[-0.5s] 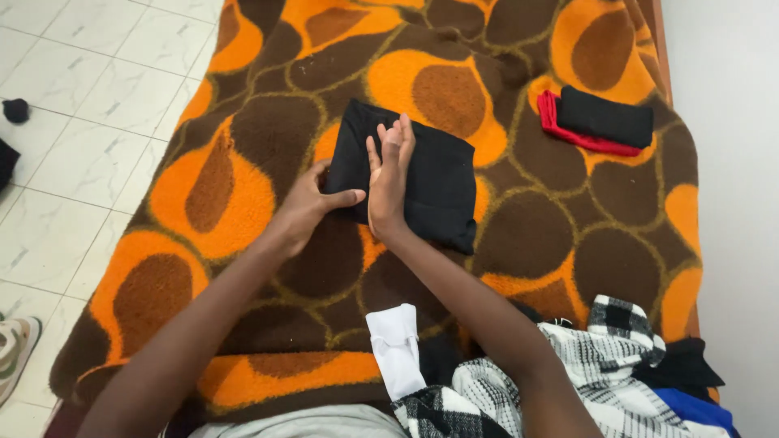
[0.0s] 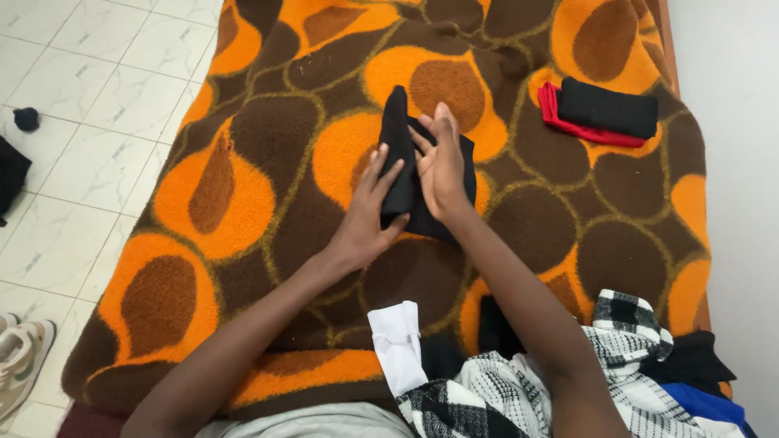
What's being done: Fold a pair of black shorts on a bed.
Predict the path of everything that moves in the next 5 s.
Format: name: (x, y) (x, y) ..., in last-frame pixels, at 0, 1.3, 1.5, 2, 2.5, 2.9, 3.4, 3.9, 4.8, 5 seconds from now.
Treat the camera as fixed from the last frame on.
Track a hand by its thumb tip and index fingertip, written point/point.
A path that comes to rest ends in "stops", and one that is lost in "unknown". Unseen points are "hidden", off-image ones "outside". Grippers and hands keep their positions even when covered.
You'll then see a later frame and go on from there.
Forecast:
black shorts: (414, 170) (442, 163) (435, 180) (428, 179) (368, 170) (365, 180) (370, 183) (377, 178) (377, 179) (368, 191)
left hand: (405, 220)/(400, 162) (403, 112)/(405, 88) (413, 122)/(407, 112) (418, 121)/(395, 107) (346, 109)/(325, 99) (344, 104)/(336, 102) (372, 189)/(368, 144) (388, 195)/(379, 139) (375, 185)/(377, 142) (364, 173)/(364, 129)
right hand: (446, 119)/(440, 103) (384, 189)/(393, 175) (371, 233)/(377, 202) (390, 229)/(379, 198) (326, 230)/(315, 206) (318, 247)/(299, 223) (387, 165)/(380, 148) (391, 131)/(398, 118) (415, 170)/(410, 142) (396, 178)/(400, 140)

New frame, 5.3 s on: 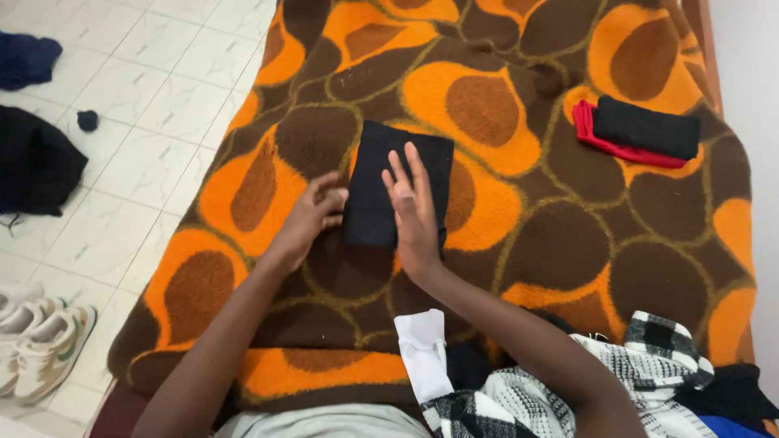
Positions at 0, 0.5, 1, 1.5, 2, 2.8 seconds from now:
black shorts: (387, 189) (393, 178) (430, 183) (430, 192) stops
left hand: (340, 193)/(333, 173) (401, 233)/(367, 184) (433, 258)/(442, 206) (414, 253)/(441, 235) (405, 255)/(432, 218) (410, 250)/(420, 204)
right hand: (399, 190)/(404, 149) (433, 170)/(429, 144) (446, 153)/(461, 133) (437, 158)/(457, 129) (436, 222)/(431, 184) (432, 252)/(417, 218)

